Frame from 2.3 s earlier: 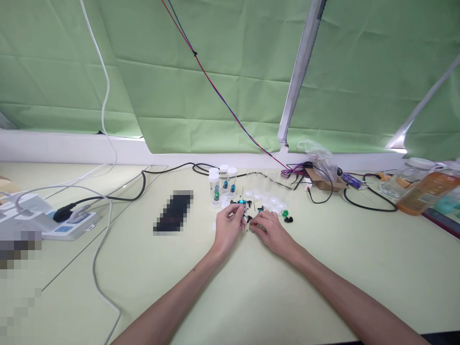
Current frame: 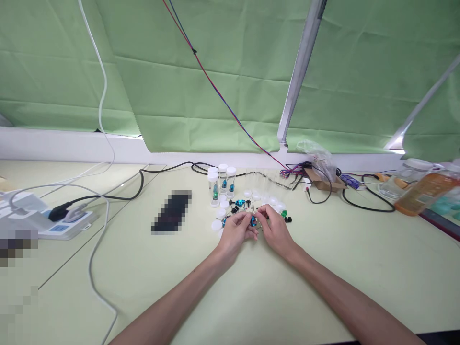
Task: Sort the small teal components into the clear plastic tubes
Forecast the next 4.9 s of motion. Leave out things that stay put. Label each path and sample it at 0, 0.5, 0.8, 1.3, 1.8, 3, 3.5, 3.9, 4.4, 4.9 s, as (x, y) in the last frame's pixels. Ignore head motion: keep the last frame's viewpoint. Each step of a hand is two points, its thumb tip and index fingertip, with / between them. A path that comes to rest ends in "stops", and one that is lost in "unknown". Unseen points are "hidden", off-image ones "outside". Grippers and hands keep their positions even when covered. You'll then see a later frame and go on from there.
left hand: (256, 212)/(257, 219) (258, 214)/(257, 219) (257, 214)/(256, 220) (257, 214)/(256, 220) (257, 214)/(256, 218) (252, 213)/(251, 215) (252, 213)/(251, 215) (251, 208)/(247, 213) stops
right hand: (258, 213)/(258, 218) (258, 214)/(256, 220) (258, 215)/(254, 220) (257, 215)/(254, 220) (258, 213)/(255, 219) (258, 217)/(249, 214) (257, 217)/(248, 214) (266, 209)/(260, 206) (269, 206)/(264, 205) (268, 208)/(264, 206)

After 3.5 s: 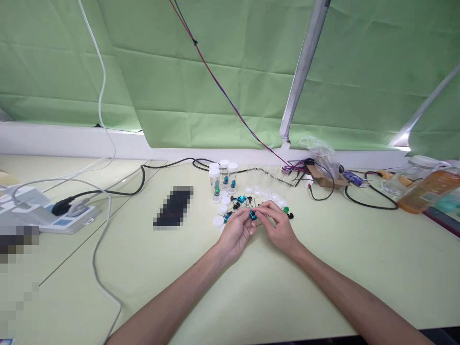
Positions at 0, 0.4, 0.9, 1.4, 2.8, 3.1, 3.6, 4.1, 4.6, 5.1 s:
thin metal hex key: (258, 226) (258, 226) (258, 226) (258, 226) (258, 226) (258, 226) (258, 226) (256, 227) (255, 223) (258, 213)
right hand: (259, 213)/(250, 210) (267, 205)/(261, 202) (271, 202)/(266, 201) (270, 204)/(266, 202) (269, 213)/(261, 207) (270, 213)/(262, 206) (259, 219)/(257, 219) (257, 225)/(257, 226) (257, 221)/(257, 225) (262, 213)/(261, 219)

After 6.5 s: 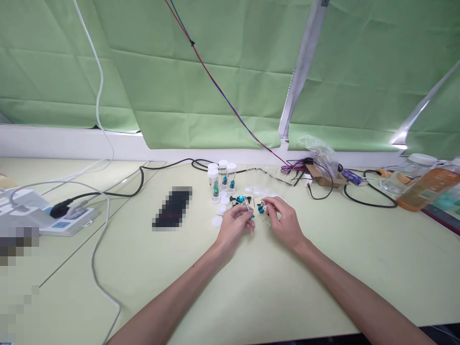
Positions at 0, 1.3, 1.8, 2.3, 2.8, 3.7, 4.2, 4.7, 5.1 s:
thin metal hex key: (263, 204) (263, 210) (262, 211) (262, 212) (261, 212) (259, 213) stops
right hand: (269, 206)/(261, 203) (266, 211)/(259, 214) (265, 212)/(258, 215) (265, 211)/(257, 215) (264, 211)/(258, 215) (264, 213)/(254, 215) (263, 213)/(255, 214) (261, 213)/(256, 216) (260, 212)/(258, 219)

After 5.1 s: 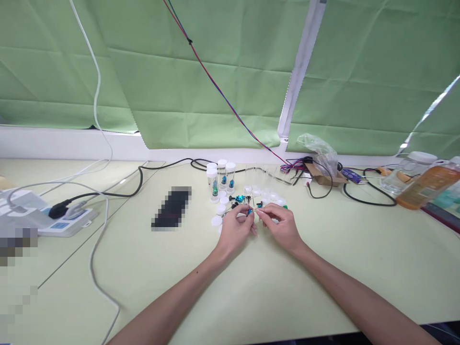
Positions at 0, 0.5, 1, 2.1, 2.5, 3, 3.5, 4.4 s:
right hand: (259, 212)/(258, 218) (258, 212)/(264, 221) (259, 210)/(264, 220) (261, 208)/(265, 219) (262, 208)/(269, 220) (262, 207)/(269, 219) (262, 206)/(270, 219) (262, 207)/(264, 204)

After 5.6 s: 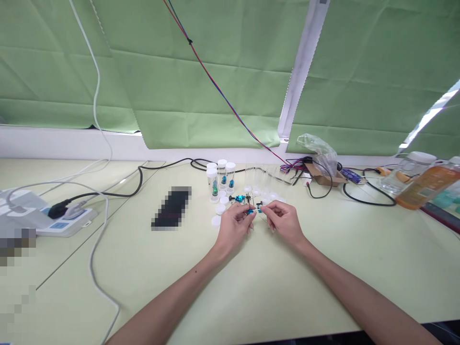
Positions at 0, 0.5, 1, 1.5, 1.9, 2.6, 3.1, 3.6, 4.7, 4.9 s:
right hand: (262, 208)/(265, 216) (263, 205)/(269, 216) (264, 204)/(264, 207) (267, 203)/(263, 205) (268, 201)/(265, 210) (269, 199)/(267, 211) (268, 200)/(262, 205) (267, 202)/(258, 205) stops

